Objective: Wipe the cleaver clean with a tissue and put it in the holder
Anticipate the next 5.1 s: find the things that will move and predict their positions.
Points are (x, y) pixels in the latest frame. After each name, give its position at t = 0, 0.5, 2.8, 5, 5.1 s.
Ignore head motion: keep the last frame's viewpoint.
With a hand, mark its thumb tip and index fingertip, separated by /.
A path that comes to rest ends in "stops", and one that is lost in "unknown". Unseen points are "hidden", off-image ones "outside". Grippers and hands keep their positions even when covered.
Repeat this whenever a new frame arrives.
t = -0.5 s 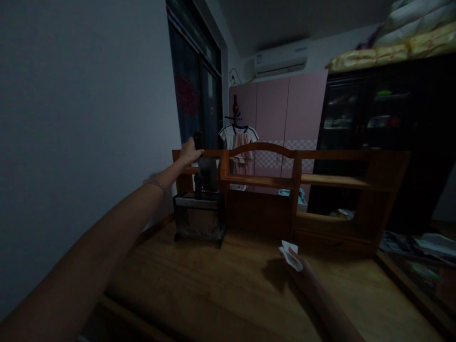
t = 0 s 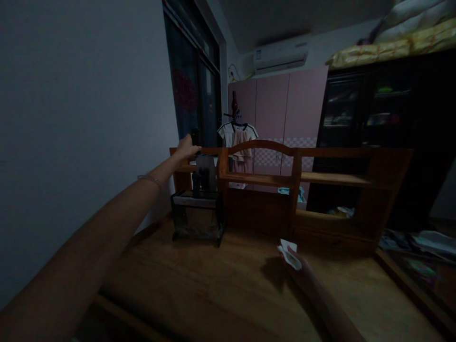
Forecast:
steel cleaver with black handle: (204, 166) (204, 168) hidden (197, 186) (197, 186)
white tissue: (289, 254) (289, 254) (287, 255) (281, 243) (281, 243)

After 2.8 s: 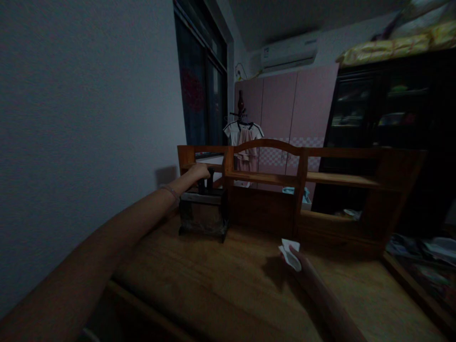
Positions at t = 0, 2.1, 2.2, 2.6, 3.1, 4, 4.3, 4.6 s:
white tissue: (290, 254) (284, 242) (284, 241) (288, 244) (287, 247) (329, 240) (311, 238) (288, 244)
right hand: (287, 248)/(285, 250) (287, 251)/(290, 244) (285, 249)/(288, 242) (285, 246)/(285, 244) (287, 248)/(290, 251) (332, 241)/(328, 243) (315, 239)/(314, 240) (289, 246)/(288, 243)

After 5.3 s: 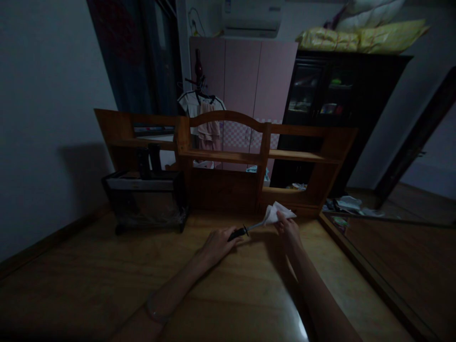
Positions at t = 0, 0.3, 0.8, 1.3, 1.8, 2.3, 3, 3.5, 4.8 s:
white tissue: (277, 213) (283, 212) (251, 221) (249, 227) stops
left hand: (241, 239)/(240, 233) (242, 240)/(241, 237) (242, 237)/(243, 233) (240, 233)/(236, 246) (238, 230)/(237, 246) (243, 234)/(242, 243) (242, 235)/(239, 236) (239, 232)/(241, 242) (239, 230)/(241, 240)
right hand: (278, 213)/(279, 213) (285, 211)/(283, 214) (251, 225)/(250, 220) (250, 230)/(247, 228) (249, 231)/(247, 229) (250, 229)/(247, 226) stops

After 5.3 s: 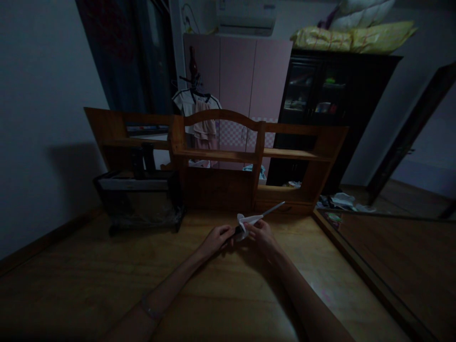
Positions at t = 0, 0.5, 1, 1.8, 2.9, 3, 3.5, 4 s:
white tissue: (247, 223) (247, 223) (247, 223) (247, 223) (244, 225) (242, 225) (260, 211) (256, 214)
right hand: (247, 225)/(245, 223) (247, 224)/(246, 222) (247, 224)/(247, 222) (247, 224)/(247, 221) (245, 225)/(245, 223) (244, 226)/(243, 223) (262, 213)/(261, 210) (259, 215)/(259, 210)

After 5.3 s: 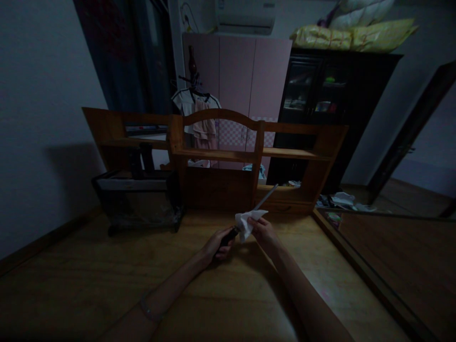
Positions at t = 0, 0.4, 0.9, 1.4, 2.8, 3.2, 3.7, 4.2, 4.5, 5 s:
white tissue: (247, 222) (250, 219) (248, 223) (250, 221) (256, 216) (255, 217) (255, 216) (257, 216) (260, 215) (260, 214)
right hand: (249, 220)/(248, 217) (253, 217)/(251, 214) (250, 220)/(247, 216) (252, 218)/(250, 216) (257, 215)/(256, 213) (255, 215)/(254, 215) (254, 217)/(253, 214) (257, 214)/(255, 214) (259, 212)/(255, 213) (260, 211)/(254, 213)

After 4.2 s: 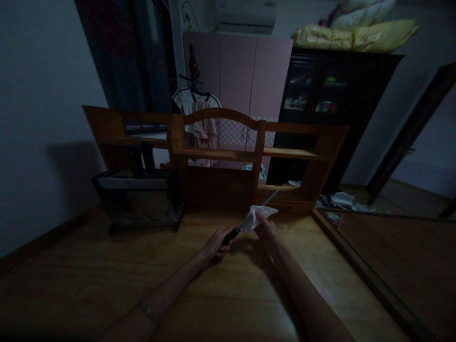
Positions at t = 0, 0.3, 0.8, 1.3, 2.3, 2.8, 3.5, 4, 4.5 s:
white tissue: (257, 216) (260, 214) (261, 213) (255, 215) (256, 213) (258, 212) (262, 215) (270, 211) (260, 215)
right hand: (257, 214)/(255, 213) (259, 212)/(255, 212) (260, 210)/(255, 212) (259, 211)/(255, 215) (260, 212)/(256, 215) (257, 213)/(254, 213) (256, 215)/(256, 212) (270, 207)/(270, 204) (253, 216)/(253, 213)

